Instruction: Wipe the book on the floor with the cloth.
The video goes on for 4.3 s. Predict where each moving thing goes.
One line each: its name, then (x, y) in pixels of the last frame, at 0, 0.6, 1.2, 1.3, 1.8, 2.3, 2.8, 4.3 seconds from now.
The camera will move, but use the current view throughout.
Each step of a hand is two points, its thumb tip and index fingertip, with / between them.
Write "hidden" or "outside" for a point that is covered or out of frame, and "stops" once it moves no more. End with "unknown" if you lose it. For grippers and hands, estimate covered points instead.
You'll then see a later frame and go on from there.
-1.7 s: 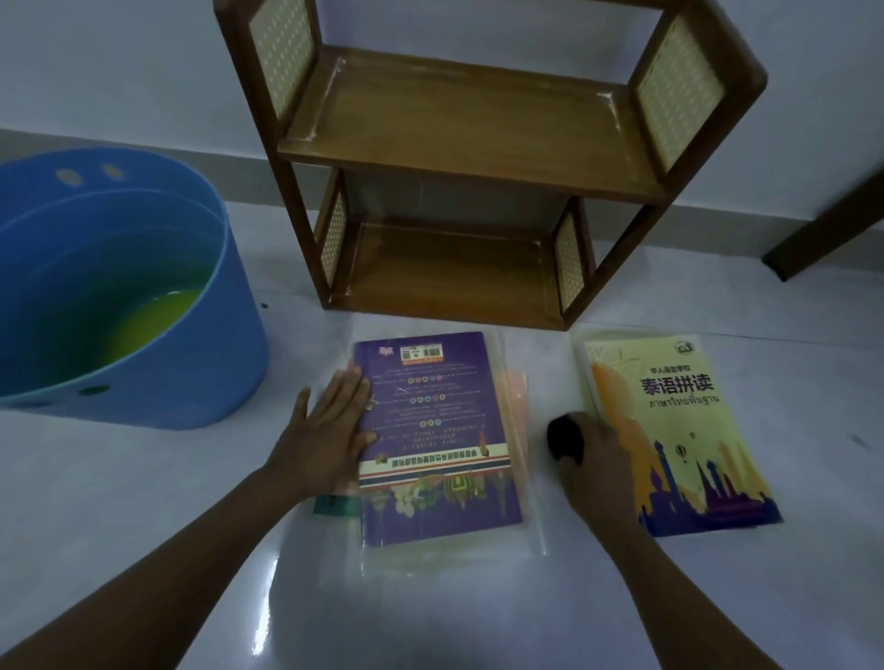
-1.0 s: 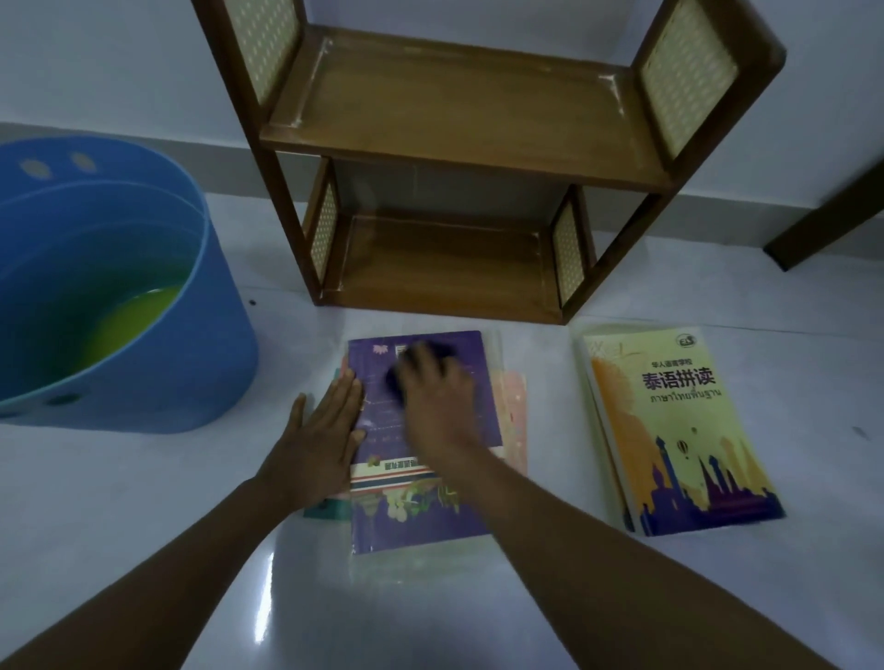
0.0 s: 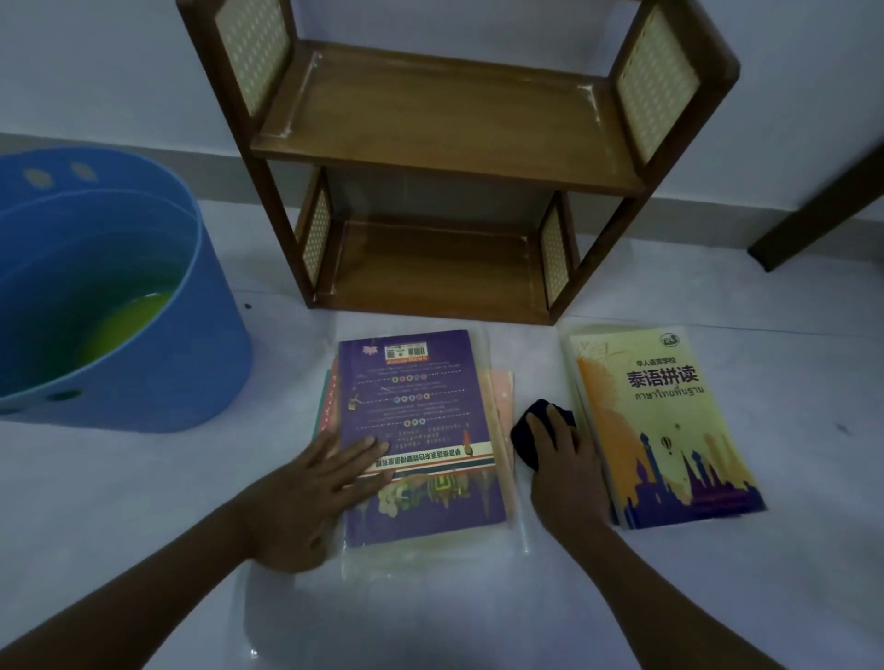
dark navy cloth: (539, 432) (552, 454) (552, 454) (552, 454) (552, 454) (536, 442) (449, 452) (525, 411)
purple Thai textbook in plastic cover: (421, 435) (448, 321) (417, 332) (455, 325) (696, 427) (674, 441) stops
pink My Melody notebook: (501, 407) (501, 407) (501, 407) (501, 407) (501, 407) (501, 407) (501, 407) (421, 406)
left hand: (352, 540)/(388, 467) (351, 301)/(362, 289) (360, 350)/(355, 331) (388, 329)/(394, 314) (643, 389)/(639, 392) (494, 422)/(471, 360) (374, 511)/(349, 394) (360, 494)/(385, 448)
right hand: (547, 480)/(534, 424) (511, 406)/(532, 335) (479, 350)/(480, 321) (513, 343)/(514, 312) (734, 403)/(747, 384) (547, 452)/(549, 390) (438, 519)/(430, 448) (530, 432)/(526, 418)

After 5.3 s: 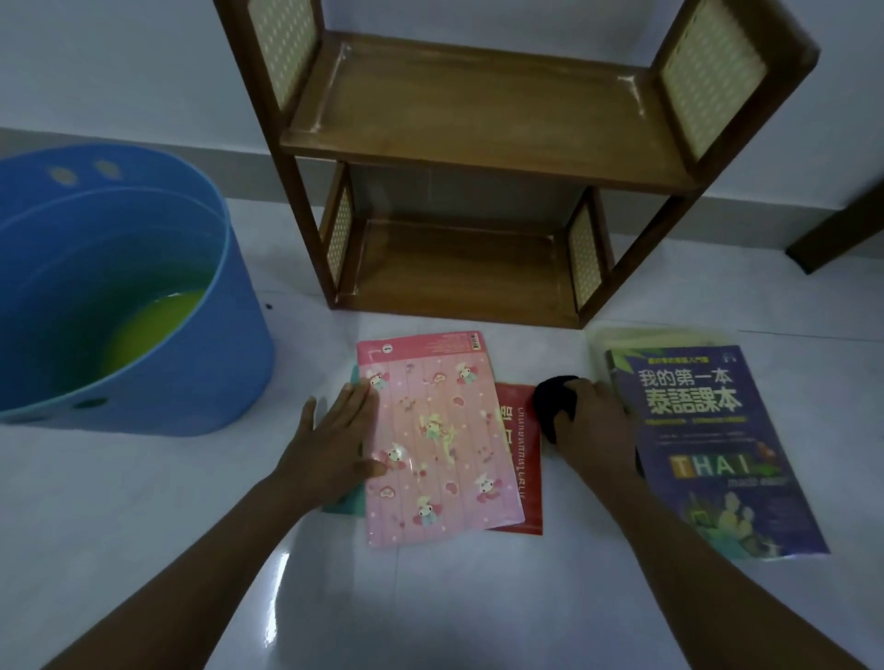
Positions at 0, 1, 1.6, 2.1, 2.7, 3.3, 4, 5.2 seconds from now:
dark navy cloth: (554, 406) (404, 442) (559, 445) (729, 499) (729, 499) (446, 448) (491, 429) (610, 446)
pink My Melody notebook: (435, 437) (435, 437) (450, 431) (653, 356) (696, 440) stops
teal and red Thailand book: (518, 456) (518, 456) (518, 456) (518, 456) (518, 456) (518, 456) (518, 456) (462, 436)
left hand: (398, 458)/(375, 381) (388, 467)/(373, 386) (400, 504)/(441, 462) (619, 257)/(630, 258) (631, 370)/(580, 324) (370, 504)/(357, 389) (359, 500)/(351, 388) (383, 425)/(378, 459)
right hand: (566, 408)/(576, 388) (407, 500)/(382, 461) (553, 463)/(552, 418) (728, 334)/(710, 323) (732, 404)/(732, 371) (430, 490)/(419, 439) (503, 452)/(490, 412) (518, 422)/(520, 400)

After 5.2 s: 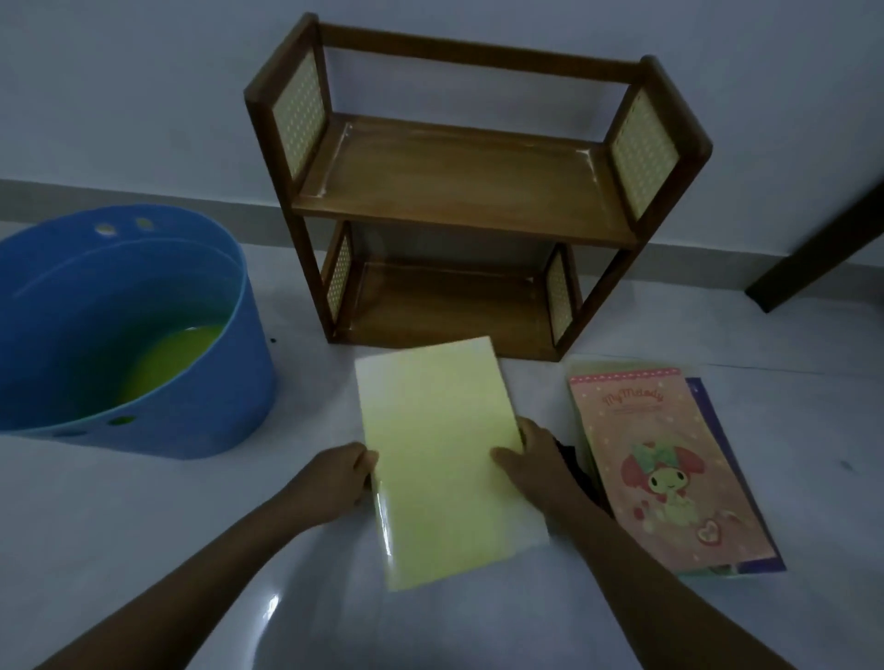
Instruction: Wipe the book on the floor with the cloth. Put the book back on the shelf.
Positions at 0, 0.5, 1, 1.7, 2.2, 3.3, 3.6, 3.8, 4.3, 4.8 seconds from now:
dark navy cloth: (577, 470) (537, 468) (411, 481) (505, 483) (568, 489) stops
teal and red Thailand book: (445, 460) (430, 467) (430, 467) (430, 467) (430, 470) (411, 400) (422, 426) (424, 459) (438, 448) (438, 448)
left hand: (373, 449)/(368, 481) (385, 503)/(363, 413) (384, 495)/(363, 411) (384, 498)/(365, 412) (410, 509)/(366, 456) (337, 407)/(352, 397) (357, 395)/(347, 411) (371, 424)/(351, 440) (554, 424)/(540, 413) (654, 435)/(595, 418)
right hand: (495, 447)/(498, 428) (534, 502)/(542, 453) (432, 499)/(398, 476) (527, 527)/(502, 477) (478, 480)/(501, 445) (487, 409)/(477, 392) (497, 394)/(474, 394) (485, 433)/(476, 435) (681, 399)/(661, 376) (696, 446)/(719, 453)

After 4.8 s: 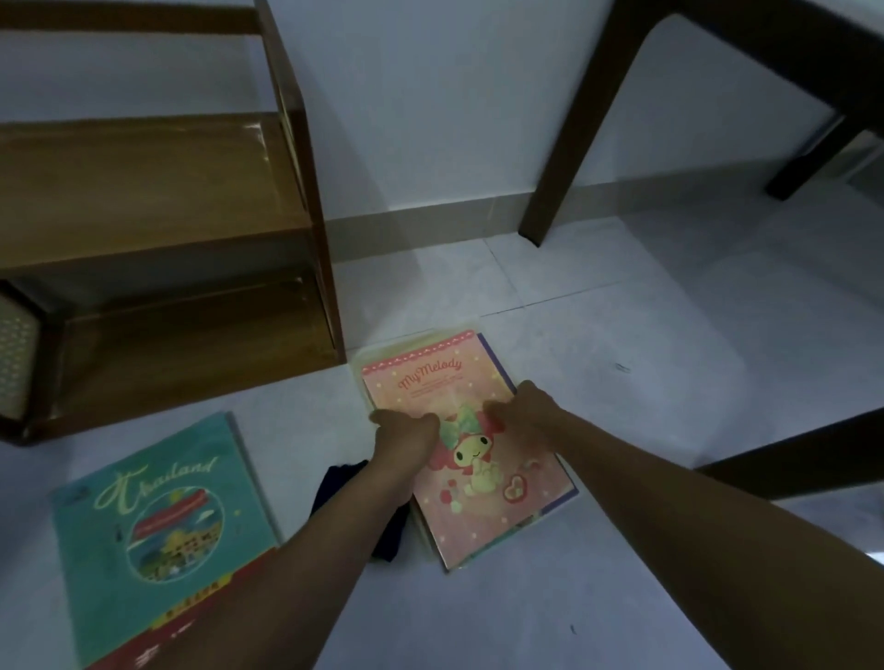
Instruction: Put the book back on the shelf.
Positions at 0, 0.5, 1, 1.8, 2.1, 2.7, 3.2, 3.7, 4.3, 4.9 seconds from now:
purple Thai textbook in plastic cover: (500, 373) (464, 280) (115, 400) (232, 473) (256, 457) (65, 449) (60, 484) outside (85, 248) (79, 259)
pink My Melody notebook: (463, 442) (466, 416) (101, 570) (122, 603) (192, 567) (38, 588) (45, 582) outside (47, 154) (46, 169)
teal and red Thailand book: (166, 541) (166, 541) (166, 541) (166, 541) (166, 541) (2, 430) (39, 468) (60, 359) (80, 258) (76, 267)
left hand: (432, 415)/(384, 413) (416, 410)/(424, 375) outside (19, 639)/(35, 601) (104, 586)/(87, 585) outside outside outside outside outside
right hand: (483, 404)/(511, 399) (523, 401)/(510, 367) (238, 515)/(211, 498) (212, 518)/(216, 478) (253, 500)/(275, 474) (111, 567)/(103, 498) (178, 544)/(170, 509) (146, 598)/(263, 497) (139, 142)/(190, 130) (98, 168)/(143, 122)

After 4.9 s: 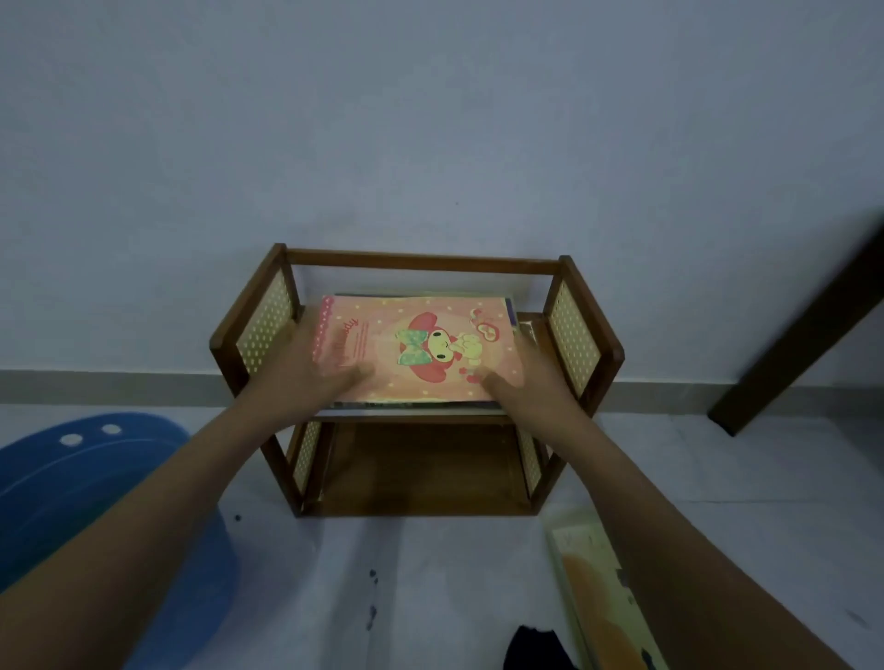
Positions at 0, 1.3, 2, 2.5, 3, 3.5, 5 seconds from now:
yellow Thai phonics book bundle: (601, 594) (677, 650) (685, 641) (573, 593) (385, 607) (403, 598) (409, 481)
left hand: (370, 359)/(345, 309) (603, 601)/(579, 543) (623, 599)/(622, 579) (502, 571)/(465, 497) (344, 615)/(320, 554) (385, 577)/(371, 529) (350, 485)/(340, 512)
right hand: (474, 368)/(491, 334) (682, 590)/(690, 549) (690, 601)/(679, 584) (613, 566)/(613, 512) (445, 607)/(450, 565) (459, 637)/(497, 569) (478, 491)/(482, 478)

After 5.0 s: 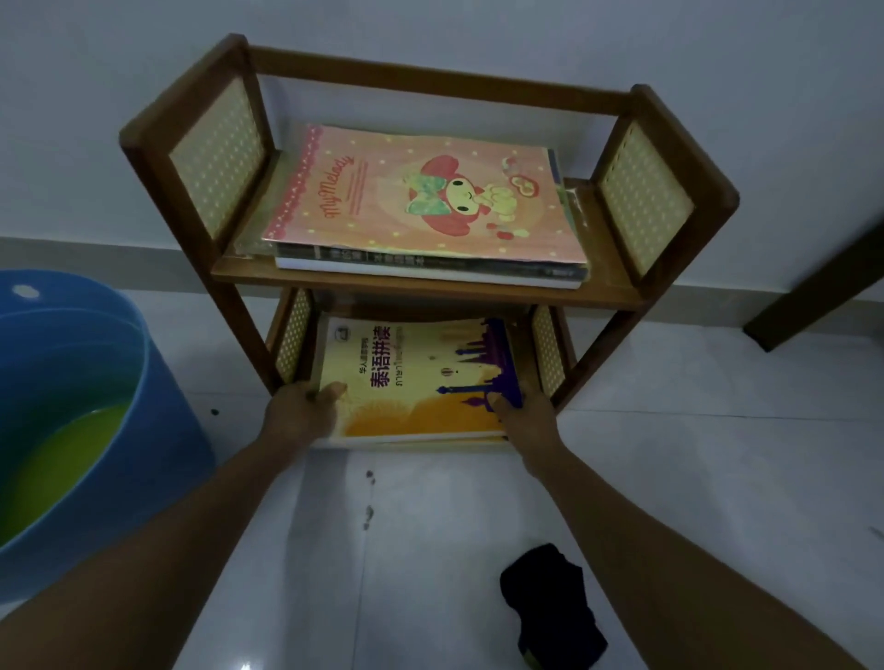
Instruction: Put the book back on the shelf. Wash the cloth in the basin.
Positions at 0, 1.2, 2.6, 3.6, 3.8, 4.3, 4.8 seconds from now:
dark navy cloth: (551, 608) (551, 608) (128, 500) outside outside outside (42, 538)
yellow Thai phonics book bundle: (414, 378) (426, 359) stops
left hand: (344, 382)/(332, 410) (381, 469)/(368, 430) outside outside outside outside outside
right hand: (492, 395)/(496, 382) (533, 540)/(560, 519) (25, 559)/(86, 460) outside outside outside outside

